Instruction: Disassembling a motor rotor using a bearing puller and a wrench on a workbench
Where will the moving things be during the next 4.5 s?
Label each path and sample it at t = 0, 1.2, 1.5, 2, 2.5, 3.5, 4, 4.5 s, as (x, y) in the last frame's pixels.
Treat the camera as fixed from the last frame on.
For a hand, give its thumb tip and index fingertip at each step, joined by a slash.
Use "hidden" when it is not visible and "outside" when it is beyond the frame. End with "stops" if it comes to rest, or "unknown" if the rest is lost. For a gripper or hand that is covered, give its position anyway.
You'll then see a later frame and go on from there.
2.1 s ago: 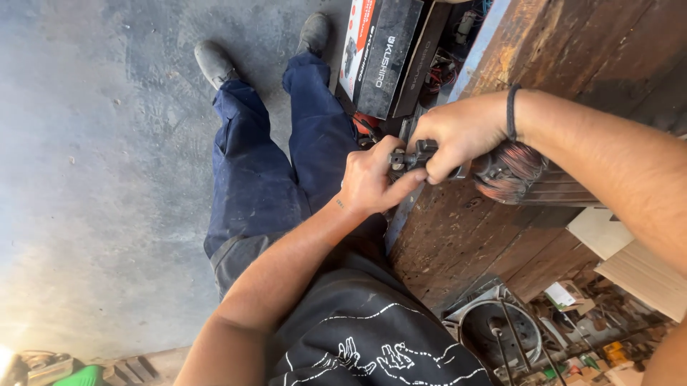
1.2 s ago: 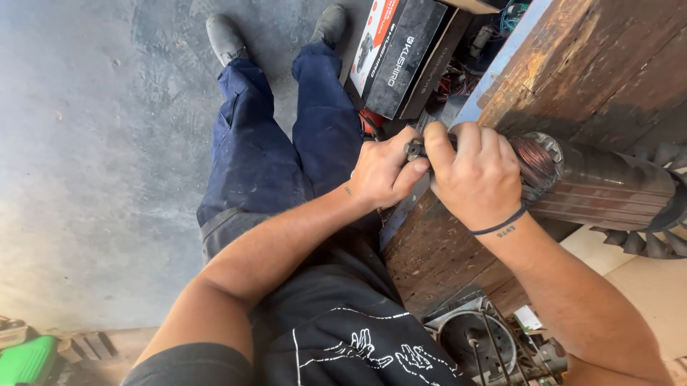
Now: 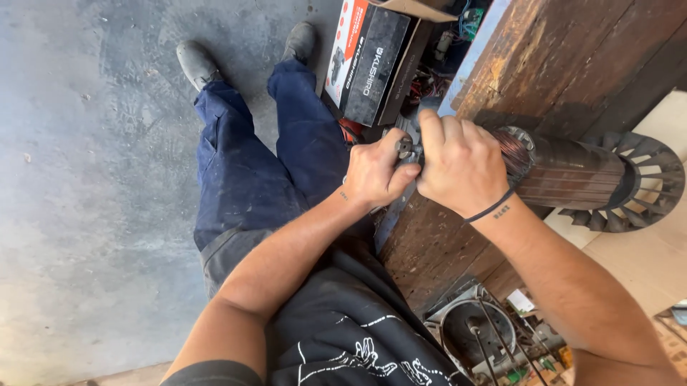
motor rotor with copper windings and fan: (569, 174) (564, 168) (562, 172) (566, 170) (557, 171) (546, 193) (593, 168) (566, 176)
bearing puller: (412, 151) (411, 142) (411, 145) (414, 142) (416, 143) (422, 142) stops
steel wrench: hidden (349, 182) (339, 178) (342, 175) (337, 170) hidden hidden hidden
left hand: (415, 172)/(406, 149) (408, 153)/(408, 143) (410, 150)/(404, 139) (411, 151)/(404, 136) (410, 150)/(402, 134) (409, 156)/(402, 132) (401, 146)/(405, 130) (399, 155)/(404, 135)
right hand: (421, 156)/(427, 112) (423, 152)/(418, 106) (417, 148)/(419, 117) (420, 148)/(422, 111) (420, 150)/(424, 115) (439, 163)/(420, 164) (420, 146)/(419, 129) (414, 161)/(423, 155)

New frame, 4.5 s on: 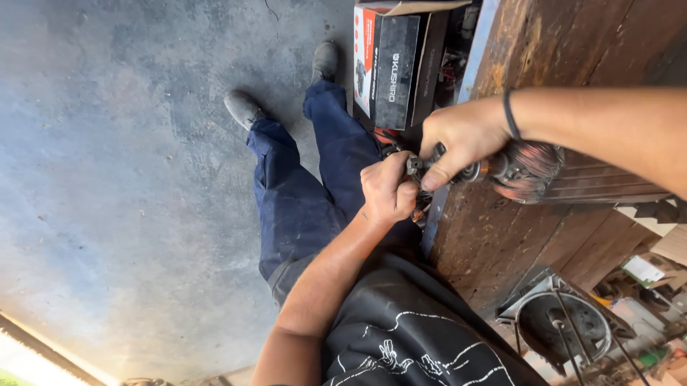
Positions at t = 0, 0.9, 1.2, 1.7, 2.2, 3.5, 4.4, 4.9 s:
motor rotor with copper windings and fan: (596, 180) (619, 168) (614, 156) (618, 169) (614, 164) (593, 181) (620, 157) (607, 176)
bearing puller: (433, 164) (428, 167) (421, 167) (436, 169) (432, 166) (427, 154) stops
steel wrench: hidden hidden hidden hidden hidden hidden (397, 191) (411, 178)
left hand: (410, 187)/(416, 160) (414, 180)/(420, 156) (413, 186)/(418, 156) (419, 175)/(421, 156) (420, 178)/(420, 156) (426, 185)/(414, 153) (405, 168)/(405, 158) (409, 173)/(410, 158)
right hand: (426, 189)/(439, 177) (450, 150)/(434, 140) (442, 168)/(434, 149) (443, 189)/(445, 137) (448, 179)/(435, 135) (414, 171)/(430, 173) (414, 279)/(410, 257) (429, 182)/(422, 173)

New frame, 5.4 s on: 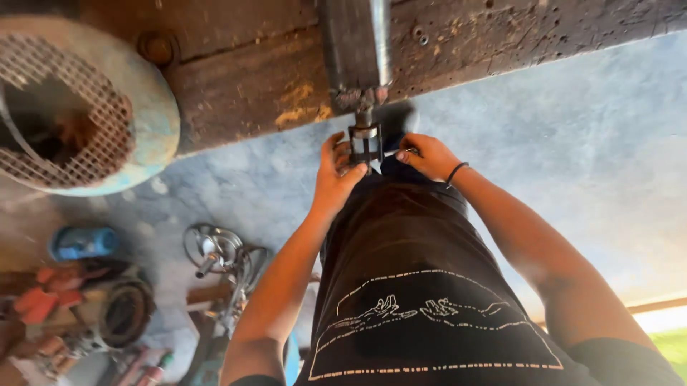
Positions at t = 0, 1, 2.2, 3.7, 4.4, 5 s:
motor rotor with copper windings and fan: (356, 45) (356, 45) (356, 45) (357, 71) (363, 50) (416, 54)
bearing puller: (365, 148) (370, 138) (371, 135) (369, 142) (380, 137) (396, 128)
steel wrench: (397, 152) (405, 166) (406, 176) (389, 172) (397, 169) hidden
left hand: (367, 165)/(342, 135) (394, 132)/(347, 121) (385, 131)/(356, 120) (379, 158)/(385, 133) (383, 155)/(393, 133) (408, 151)/(417, 130)
right hand: (396, 155)/(401, 148) (418, 168)/(418, 169) (409, 184)/(413, 182) (405, 174)/(405, 174) (402, 154)/(417, 173) (374, 132)/(377, 140)

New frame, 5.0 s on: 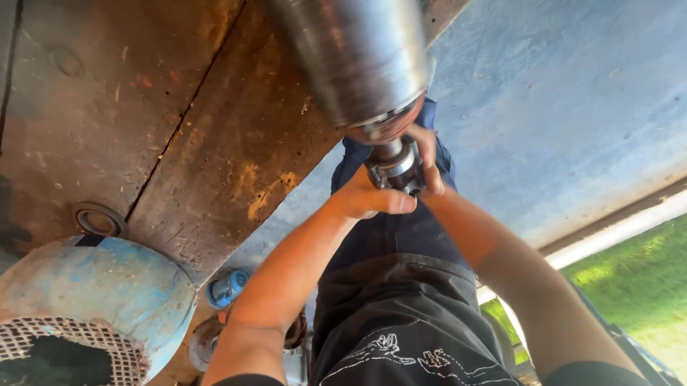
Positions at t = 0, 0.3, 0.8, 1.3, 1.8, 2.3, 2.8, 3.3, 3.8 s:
motor rotor with copper windings and fan: (354, 59) (384, 43) outside outside outside outside outside outside outside
bearing puller: (398, 175) (391, 169) (438, 156) (615, 63) (605, 68) (625, 62) (595, 90) (590, 110) hidden
left hand: (435, 208)/(433, 160) (415, 208)/(433, 155) (462, 201)/(476, 146) (642, 99)/(648, 34) (620, 128)/(553, 117) (637, 84)/(612, 36) (580, 60)/(632, 43) (627, 64)/(624, 60) (651, 27)/(685, 25)
right hand: (380, 140)/(392, 139) (357, 168)/(364, 162) (415, 150)/(404, 145) (622, 31)/(544, 65) (505, 51)/(491, 70) (502, 61)/(505, 82) (518, 33)/(512, 58) (452, 88)/(446, 120) (510, 125)/(515, 157)

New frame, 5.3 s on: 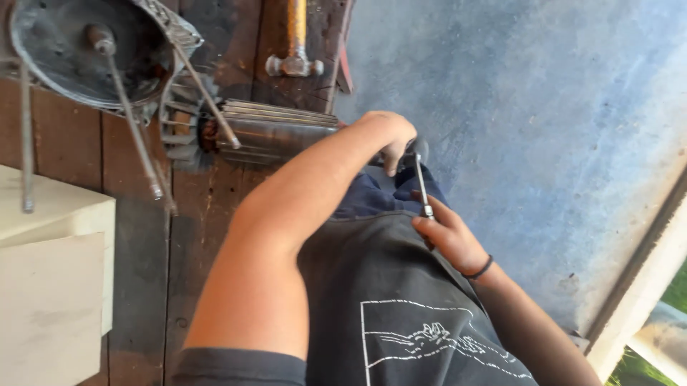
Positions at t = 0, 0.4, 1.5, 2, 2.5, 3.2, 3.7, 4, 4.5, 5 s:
motor rotor with copper windings and fan: (274, 132) (263, 144) (316, 144) (316, 144) (328, 137) (324, 141) (326, 142) (324, 141) (322, 143) (328, 133)
bearing puller: (408, 148) (402, 151) (390, 158) (390, 158) (390, 157) (389, 161) (387, 161) (386, 162) (387, 161) (382, 151)
steel wrench: (422, 188) (416, 184) (418, 201) (420, 201) (434, 195) (426, 201) (426, 198) (424, 200) (426, 196) (429, 185)
left hand: (391, 178)/(397, 158) (400, 146)/(401, 145) (424, 180)/(416, 165) (419, 176)/(418, 164) (426, 167)/(428, 164) (422, 178)/(427, 165) (417, 174)/(423, 166) (416, 175)/(423, 172) (420, 172)/(420, 164) (422, 161)/(424, 158)
right hand: (413, 222)/(411, 195) (412, 229)/(406, 218) (419, 239)/(433, 240) (377, 120)/(372, 137) (361, 124)/(365, 172) (353, 134)/(367, 176) (353, 136)/(368, 176) (352, 135)/(369, 175) (351, 136)/(368, 174) (360, 134)/(377, 142)

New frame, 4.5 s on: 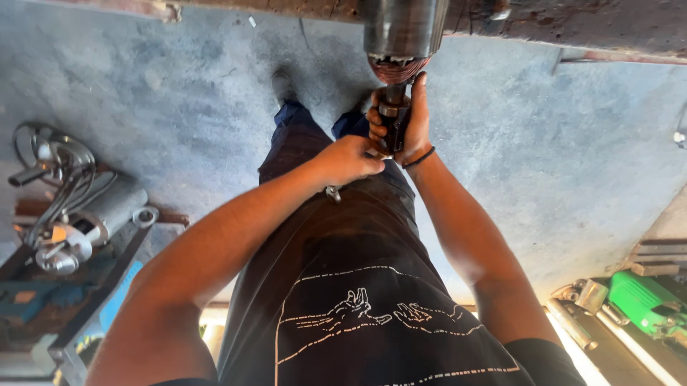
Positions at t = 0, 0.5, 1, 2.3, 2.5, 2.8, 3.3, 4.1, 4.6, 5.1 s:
motor rotor with copper windings and fan: (404, 30) (403, 33) (397, 26) (396, 21) (391, 27) (399, 34) (390, 23) stops
bearing puller: (393, 127) (389, 112) (389, 116) (402, 117) (400, 118) (409, 117) (400, 115) (387, 112) stops
steel wrench: (354, 176) (357, 172) (358, 169) (364, 167) (365, 167) (365, 168) (359, 168) (337, 169) (351, 168) (352, 161)
left hand: (383, 165)/(386, 161) (387, 160)/(384, 159) (387, 156)/(389, 154) (397, 153)/(371, 163) (392, 155)/(374, 161) (393, 157)/(392, 161) (386, 156)/(377, 160) (378, 152)/(361, 156) (379, 158)/(384, 165) (381, 153)/(387, 159)
right hand: (426, 77)/(374, 105) (417, 84)/(398, 103) (377, 126)/(386, 93) (442, 100)/(417, 102) (433, 100)/(379, 84) (434, 67)/(377, 83) (437, 65)/(380, 92) (368, 99)/(395, 78) (386, 127)/(375, 98) (385, 129)/(372, 92)

